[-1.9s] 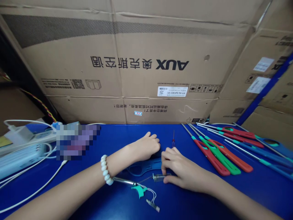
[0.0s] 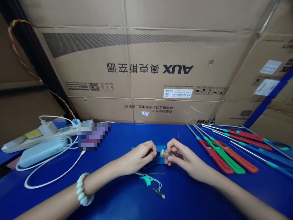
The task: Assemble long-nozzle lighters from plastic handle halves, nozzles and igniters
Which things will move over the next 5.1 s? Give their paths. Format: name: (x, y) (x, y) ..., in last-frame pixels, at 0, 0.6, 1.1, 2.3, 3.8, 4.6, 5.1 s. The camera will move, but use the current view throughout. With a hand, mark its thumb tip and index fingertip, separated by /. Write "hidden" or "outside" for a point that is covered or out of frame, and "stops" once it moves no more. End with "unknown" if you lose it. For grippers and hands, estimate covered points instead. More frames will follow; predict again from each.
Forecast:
clear lighter fuel tank: (166, 155) (164, 157) (168, 155) (159, 168) (173, 138) (167, 160) (170, 154)
left hand: (156, 151)/(154, 157) (161, 162)/(156, 166) (160, 158)/(155, 164) (153, 166)/(154, 174) (162, 146)/(163, 150) (152, 165)/(153, 169) (157, 165)/(157, 169)
right hand: (166, 156)/(168, 155) (154, 161)/(159, 165) (161, 158)/(162, 162) (157, 167)/(161, 175) (173, 136)/(174, 145) (166, 163)/(166, 162) (167, 158)/(169, 159)

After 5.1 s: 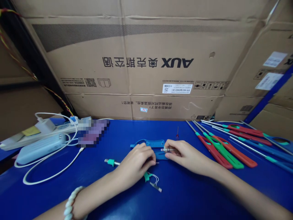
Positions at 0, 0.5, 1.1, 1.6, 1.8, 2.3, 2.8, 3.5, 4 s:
clear lighter fuel tank: (169, 150) (165, 159) (165, 159) (165, 159) (165, 160) (165, 159) (164, 160) (163, 162) (162, 161)
right hand: (165, 154)/(168, 155) (162, 162)/(161, 164) (162, 163)/(160, 164) (162, 163)/(161, 164) (162, 164)/(160, 165) (162, 164)/(161, 165) (161, 163)/(160, 164) (161, 164)/(161, 168) (160, 164)/(160, 169)

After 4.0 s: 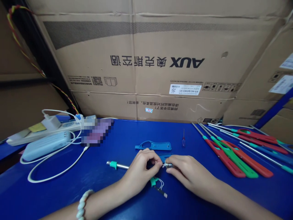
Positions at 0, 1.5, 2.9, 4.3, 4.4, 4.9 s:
clear lighter fuel tank: (169, 165) (169, 165) (168, 169) (171, 164) (171, 164) (169, 159)
metal nozzle with green collar and wired igniter: (123, 166) (123, 166) (123, 166) (144, 176) (144, 175) (140, 162)
left hand: (161, 162)/(161, 169) (163, 166)/(163, 170) (161, 165)/(161, 173) (139, 176)/(153, 178) (139, 175)/(154, 178) (138, 161)/(147, 164)
right hand: (167, 167)/(167, 173) (168, 168)/(168, 172) (167, 171)/(169, 176) (171, 165)/(173, 170) (171, 164)/(173, 169) (168, 160)/(167, 160)

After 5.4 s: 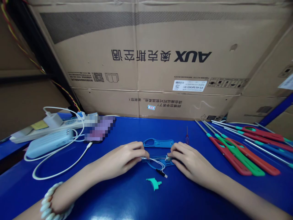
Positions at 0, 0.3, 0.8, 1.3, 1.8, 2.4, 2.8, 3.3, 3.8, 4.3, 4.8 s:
metal nozzle with green collar and wired igniter: (143, 158) (142, 159) (142, 159) (142, 158) (144, 161) (147, 162) (114, 161) (124, 158) stops
left hand: (143, 158)/(151, 160) (142, 159)/(150, 161) (142, 159)/(149, 162) (143, 157)/(149, 161) (142, 161)/(149, 165) (145, 162)/(144, 168) (149, 157)/(154, 161) (153, 157)/(159, 162) (155, 158)/(158, 163) (153, 162)/(156, 164) (151, 163)/(157, 165)
right hand: (174, 158)/(168, 159) (176, 159)/(170, 161) (175, 160)/(170, 162) (175, 160)/(170, 164) (176, 161)/(172, 166) (176, 162)/(169, 163) (175, 163)/(163, 162) (175, 163)/(163, 162) (175, 163)/(164, 161) (174, 162)/(165, 162) (173, 165)/(165, 162)

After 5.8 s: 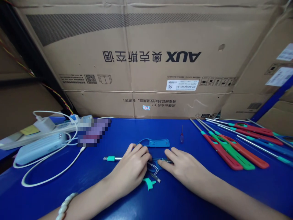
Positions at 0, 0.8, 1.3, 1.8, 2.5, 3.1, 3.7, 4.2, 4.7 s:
metal nozzle with green collar and wired igniter: (119, 158) (117, 159) (118, 159) (120, 158) (117, 163) (117, 162) (110, 172) (110, 173) (107, 174)
left hand: (145, 159)/(151, 164) (143, 158)/(148, 164) (145, 161)/(154, 164) (146, 163)/(156, 164) (151, 165)/(155, 167) (150, 163)/(155, 167) (147, 161)/(152, 166) (148, 161)/(154, 166) (149, 160)/(154, 165)
right hand: (166, 164)/(160, 161) (166, 162)/(159, 160) (167, 162)/(158, 161) (168, 163)/(159, 162) (170, 165)/(169, 165) (164, 175)/(163, 180) (166, 168)/(166, 175) (165, 167)/(164, 173) (165, 167)/(163, 171)

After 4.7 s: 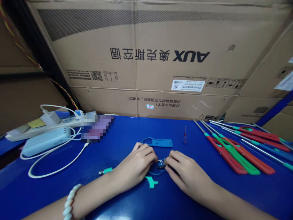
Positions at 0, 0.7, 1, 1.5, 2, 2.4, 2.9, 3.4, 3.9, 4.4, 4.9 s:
metal nozzle with green collar and wired igniter: (111, 170) (110, 171) (110, 171) (110, 169) (142, 162) (109, 155) (146, 161) (147, 161) (112, 162) stops
green plastic trigger: (152, 182) (152, 182) (152, 182) (152, 182) (152, 182) (152, 182) (152, 182) (152, 182) (151, 182) (155, 165) (154, 165)
left hand: (153, 159)/(158, 164) (152, 160)/(158, 164) (152, 160)/(156, 164) (153, 158)/(157, 162) (138, 160)/(141, 165) (141, 158)/(139, 166) (141, 157)/(138, 167) (142, 158)/(142, 167) (149, 184)/(154, 183) (153, 163)/(153, 166) (153, 160)/(155, 164)

